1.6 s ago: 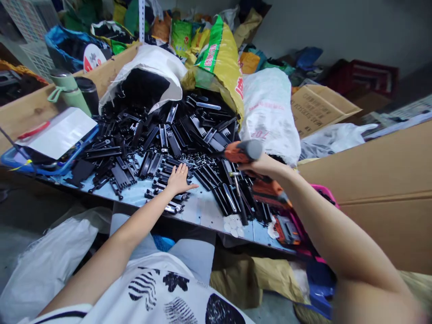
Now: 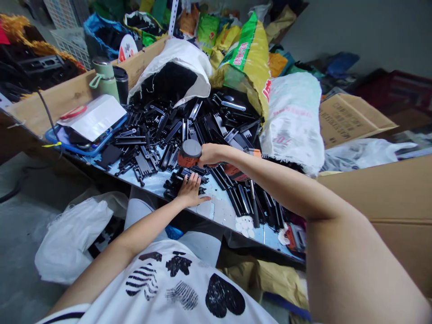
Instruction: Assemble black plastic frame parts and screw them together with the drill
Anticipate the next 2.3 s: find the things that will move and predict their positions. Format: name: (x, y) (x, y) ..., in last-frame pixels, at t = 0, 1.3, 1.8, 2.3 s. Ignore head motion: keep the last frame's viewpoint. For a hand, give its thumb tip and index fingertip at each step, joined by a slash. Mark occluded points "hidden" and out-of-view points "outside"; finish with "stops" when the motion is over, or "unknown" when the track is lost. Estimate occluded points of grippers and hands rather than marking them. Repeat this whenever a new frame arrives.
orange and grey cordless drill: (197, 155) (240, 151) (243, 146) hidden
black plastic frame parts: (173, 192) (183, 194) (184, 191) (185, 190)
left hand: (210, 199)/(200, 178) (191, 204)/(193, 188) (193, 203)/(194, 185) (193, 202)/(193, 184)
right hand: (201, 168)/(202, 166) (227, 163)/(229, 161) (232, 160)/(236, 160) unknown

